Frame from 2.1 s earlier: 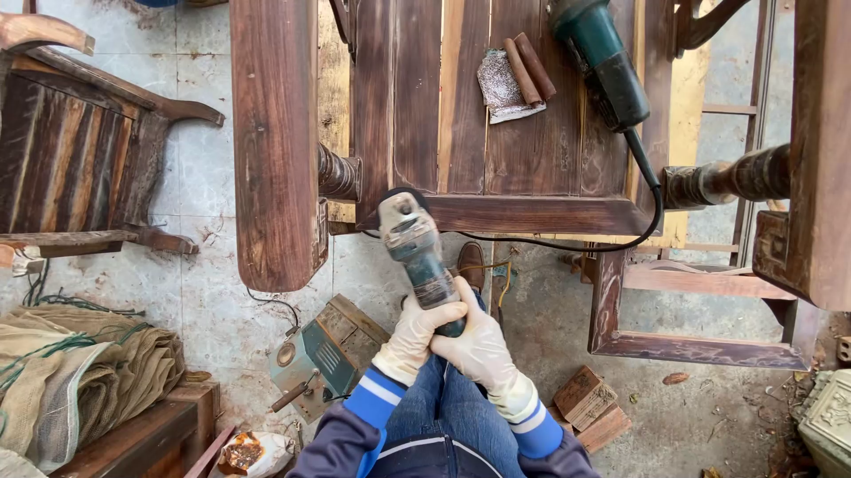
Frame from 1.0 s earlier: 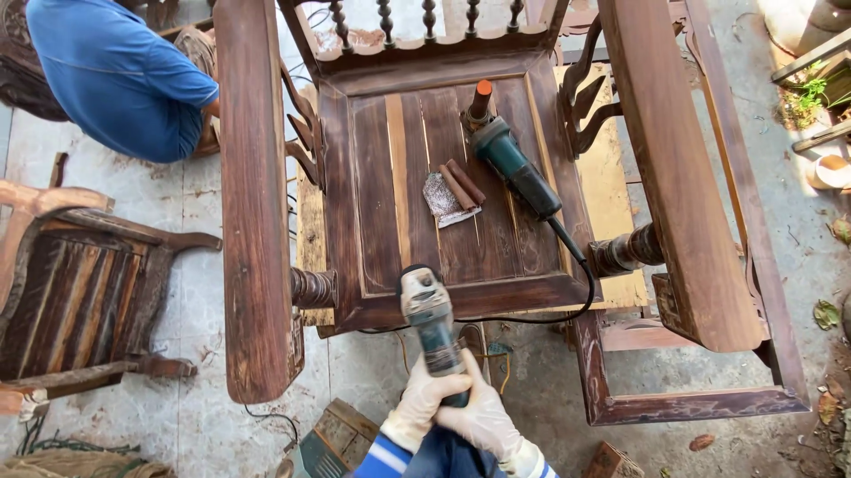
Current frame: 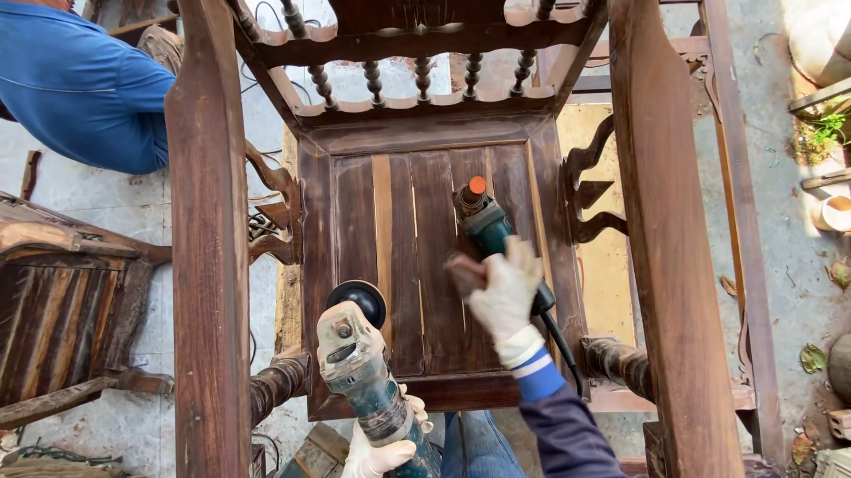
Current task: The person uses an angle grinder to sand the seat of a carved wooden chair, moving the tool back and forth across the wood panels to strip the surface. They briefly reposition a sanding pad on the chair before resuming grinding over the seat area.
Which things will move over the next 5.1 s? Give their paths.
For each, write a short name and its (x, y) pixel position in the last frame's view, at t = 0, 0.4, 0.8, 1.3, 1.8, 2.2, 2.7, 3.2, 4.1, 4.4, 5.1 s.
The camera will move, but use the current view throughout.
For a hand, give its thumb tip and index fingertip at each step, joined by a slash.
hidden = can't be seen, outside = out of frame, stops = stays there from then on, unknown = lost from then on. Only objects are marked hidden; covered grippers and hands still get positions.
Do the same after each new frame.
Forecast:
teal angle grinder with black sanding disc: (368, 378) (383, 370) (381, 394) (409, 418) (425, 380) (455, 330) (444, 335) (483, 378) (505, 239) (509, 207) (479, 188)
teal grinder with orange-tipped side handle: (491, 232) (490, 232) (516, 299) outside (585, 397) (634, 314) (622, 304) stops
bunch of sandpaper rolls and sheet: (467, 275) (485, 261) (511, 341) outside (587, 368) (615, 320) (602, 310) (627, 377) hidden hidden hidden
left hand: (406, 442)/(401, 384) (424, 434)/(415, 378) (425, 477)/(411, 399) outside/(432, 417) (457, 468)/(455, 390) (491, 408)/(479, 348) (486, 408)/(470, 347) (520, 466)/(506, 408) (526, 291)/(520, 262) (532, 250)/(525, 227) (504, 222)/(498, 210)
right hand: (469, 274)/(487, 269) (484, 277)/(515, 236) (502, 352)/(514, 328) outside (601, 384)/(605, 383) (593, 345)/(593, 345) (607, 379)/(603, 374) outside/(500, 440) (486, 316)/(506, 288) (496, 272)/(515, 249) (467, 251)/(482, 234)

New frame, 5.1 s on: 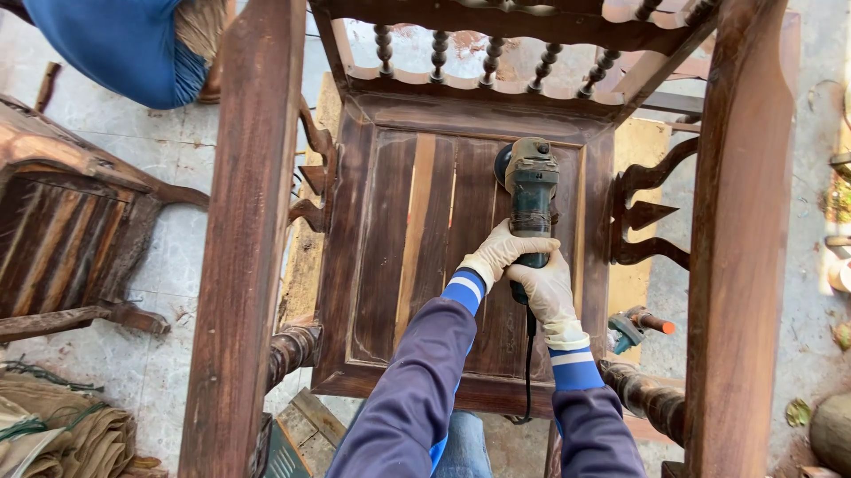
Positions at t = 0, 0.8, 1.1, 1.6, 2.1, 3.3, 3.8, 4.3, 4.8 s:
teal angle grinder with black sanding disc: (531, 203) (425, 194) (403, 189) (400, 186) (467, 189) (563, 202) (516, 195) (463, 187) (408, 183)
left hand: (551, 245)/(544, 228) (449, 234)/(446, 216) (427, 228)/(423, 212) (425, 225)/(422, 210) (486, 233)/(481, 217) (580, 250)/(572, 231) (535, 240)/(527, 222) (485, 230)/(476, 213) (432, 222)/(424, 196)
right hand: (509, 267)/(524, 250) (418, 262)/(436, 237) (396, 258)/(418, 232) (394, 256)/(415, 230) (450, 258)/(470, 236) (534, 268)/(548, 253) (497, 262)/(515, 243) (450, 257)/(470, 234) (404, 252)/(425, 228)

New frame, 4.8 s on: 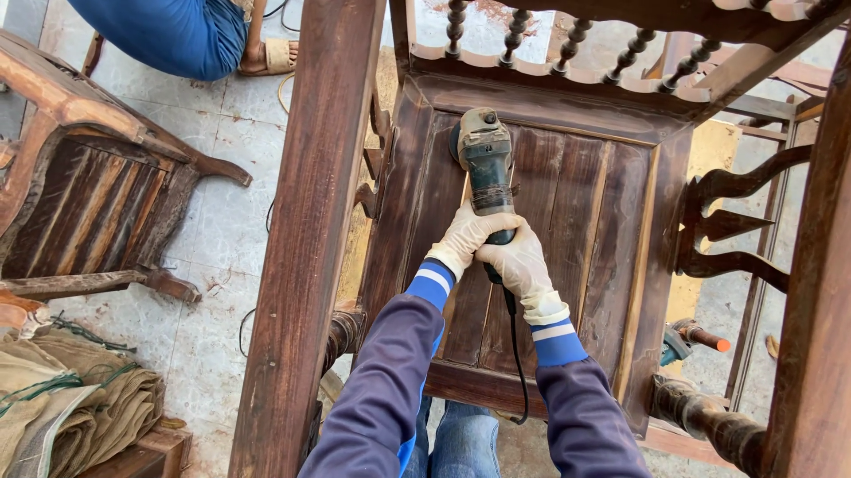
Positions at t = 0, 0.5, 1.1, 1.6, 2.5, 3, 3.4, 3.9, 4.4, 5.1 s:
teal angle grinder with black sanding disc: (489, 175) (471, 169) (568, 193) (641, 220) (551, 216) (483, 199) (460, 197) (479, 211) (595, 228) (573, 251)
left hand: (514, 220)/(502, 191) (495, 213)/(487, 195) (590, 243)/(574, 221) (661, 272)/(645, 247) (570, 267)/(556, 243) (505, 248)/(499, 222) (485, 244)/(474, 224) (503, 260)/(491, 223) (612, 283)/(599, 256) (592, 306)/(577, 273)
right hand: (478, 248)/(497, 224) (460, 242)/(480, 219) (544, 265)/(561, 241) (605, 287)/(621, 271) (524, 288)/(545, 265) (467, 273)/(487, 248) (448, 272)/(470, 245) (465, 288)/(488, 258) (562, 301)/(583, 278) (542, 323)/(553, 303)

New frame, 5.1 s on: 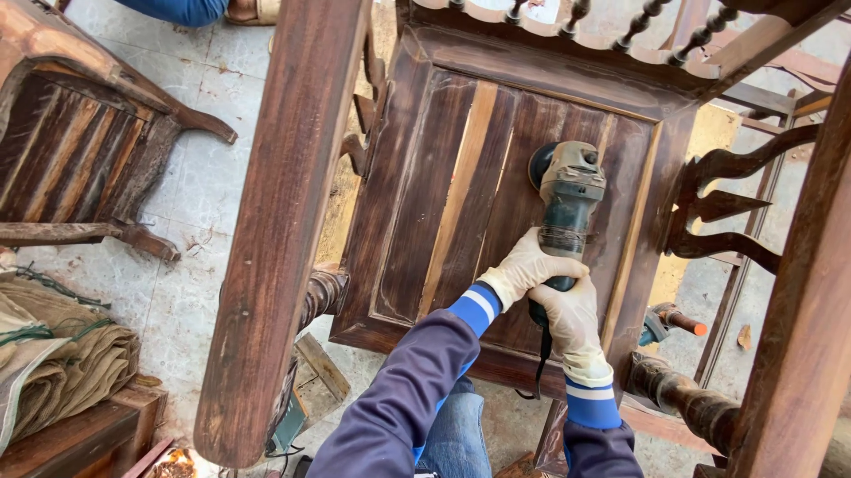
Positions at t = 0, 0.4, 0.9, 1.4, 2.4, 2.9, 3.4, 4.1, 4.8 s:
teal angle grinder with black sanding disc: (566, 215) (489, 190) (456, 192) (513, 217) (556, 247) (464, 223) (461, 241) (604, 276) (514, 267)
left hand: (582, 270)/(569, 240) (507, 240)/(496, 214) (478, 241)/(469, 215) (530, 272)/(518, 242) (569, 305)/(554, 271) (485, 275)/(477, 245) (483, 292)/(474, 259) (618, 335)/(604, 299) (531, 323)/(518, 289)
right hand: (531, 285)/(543, 267) (469, 268)/(492, 242) (440, 270)/(462, 244) (487, 296)/(508, 268) (518, 316)/(539, 298) (444, 300)/(470, 270) (441, 316)/(471, 280) (563, 344)/(576, 327) (486, 343)/(510, 312)

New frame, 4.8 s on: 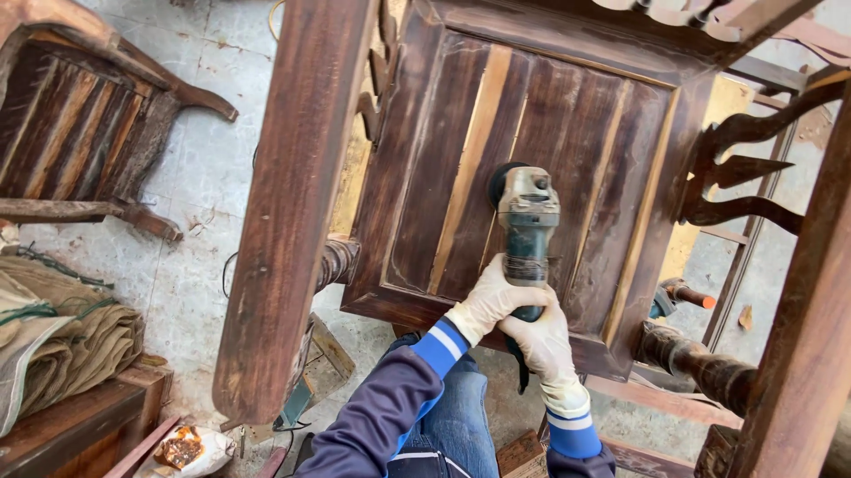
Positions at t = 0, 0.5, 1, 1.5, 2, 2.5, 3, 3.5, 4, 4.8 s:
teal angle grinder with black sanding disc: (527, 240) (451, 233) (531, 252) (615, 273) (541, 266) (448, 247) (528, 270) (610, 298) (542, 295) (471, 279)
left hand: (544, 295)/(530, 264) (477, 285)/(467, 250) (549, 308)/(532, 275) (628, 335)/(608, 294) (555, 327)/(538, 291) (471, 302)/(461, 267) (544, 330)/(527, 296) (618, 364)/(601, 322) (555, 358)/(540, 320) (491, 340)/(480, 302)
right hand: (499, 315)/(522, 287) (440, 312)/(471, 273) (501, 326)/(525, 296) (571, 344)/(583, 331) (506, 340)/(527, 315) (431, 326)/(461, 286) (493, 344)/(516, 314) (562, 365)/(580, 351) (503, 366)/(528, 339) (447, 356)/(479, 318)

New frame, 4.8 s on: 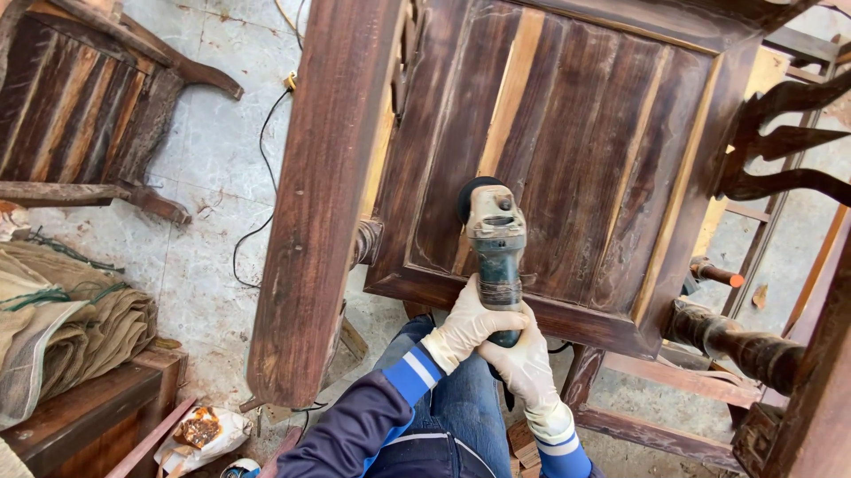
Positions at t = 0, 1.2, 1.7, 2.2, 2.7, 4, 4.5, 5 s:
teal angle grinder with black sanding disc: (497, 259) (550, 289) (465, 288) (546, 312) (613, 328) (605, 321) (616, 291) (577, 321)
left hand: (521, 319)/(506, 283) (564, 353)/(549, 315) (495, 349)/(484, 309) (569, 377)/(551, 333) (629, 395)/(610, 350) (623, 393)/(605, 348) (632, 358)/(613, 316) (605, 392)/(582, 345)
right hand: (475, 337)/(505, 299) (509, 362)/(535, 334) (455, 373)/(488, 319) (523, 395)/(548, 350) (578, 404)/(595, 374) (568, 401)/(589, 369) (576, 368)/(589, 343) (554, 406)/(568, 367)

